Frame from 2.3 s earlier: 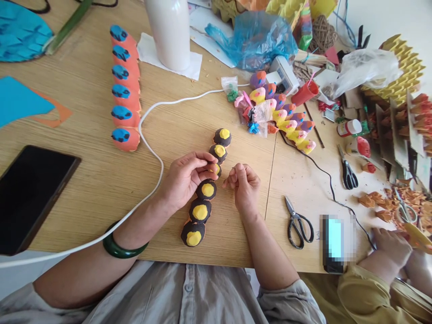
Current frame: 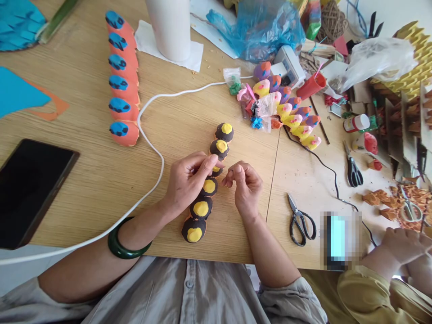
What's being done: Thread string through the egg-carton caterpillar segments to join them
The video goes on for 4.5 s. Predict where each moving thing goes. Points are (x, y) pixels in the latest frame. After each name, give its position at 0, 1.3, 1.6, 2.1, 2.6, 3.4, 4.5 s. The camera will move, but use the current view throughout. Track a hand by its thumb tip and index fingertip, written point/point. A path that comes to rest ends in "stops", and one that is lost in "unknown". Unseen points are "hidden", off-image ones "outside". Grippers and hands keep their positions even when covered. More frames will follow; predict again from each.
thin short string: (225, 171) (228, 164) (228, 167) (232, 163) (229, 163) (229, 159) (231, 162)
left hand: (217, 156)/(222, 170) (226, 166)/(231, 164) (225, 166)/(229, 166) (210, 149)/(218, 151) (203, 150)/(208, 142) (179, 213)/(188, 204) (179, 217)/(185, 210)
right hand: (236, 164)/(231, 177) (232, 164)/(228, 175) (229, 165)/(226, 176) (236, 159)/(232, 166) (230, 161)/(230, 162) (229, 156)/(228, 158) (231, 160)/(229, 163)

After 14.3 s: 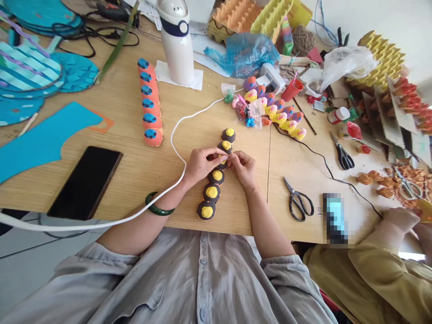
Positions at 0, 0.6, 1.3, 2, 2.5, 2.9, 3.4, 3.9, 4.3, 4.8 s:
right hand: (229, 153)/(228, 162) (231, 153)/(230, 161) (227, 157)/(227, 153) (229, 155)/(228, 156) (228, 154)/(228, 160) (227, 158)/(227, 153) stops

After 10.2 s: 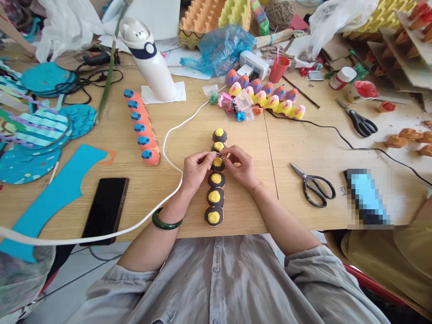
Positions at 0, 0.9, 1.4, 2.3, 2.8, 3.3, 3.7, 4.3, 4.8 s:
left hand: (216, 152)/(217, 159) (220, 157)/(223, 155) (219, 155)/(221, 158) (215, 150)/(220, 157) (220, 156)/(222, 152) (221, 156)/(221, 157) (220, 154)/(220, 157) (216, 151)/(217, 164) (219, 155)/(219, 160)

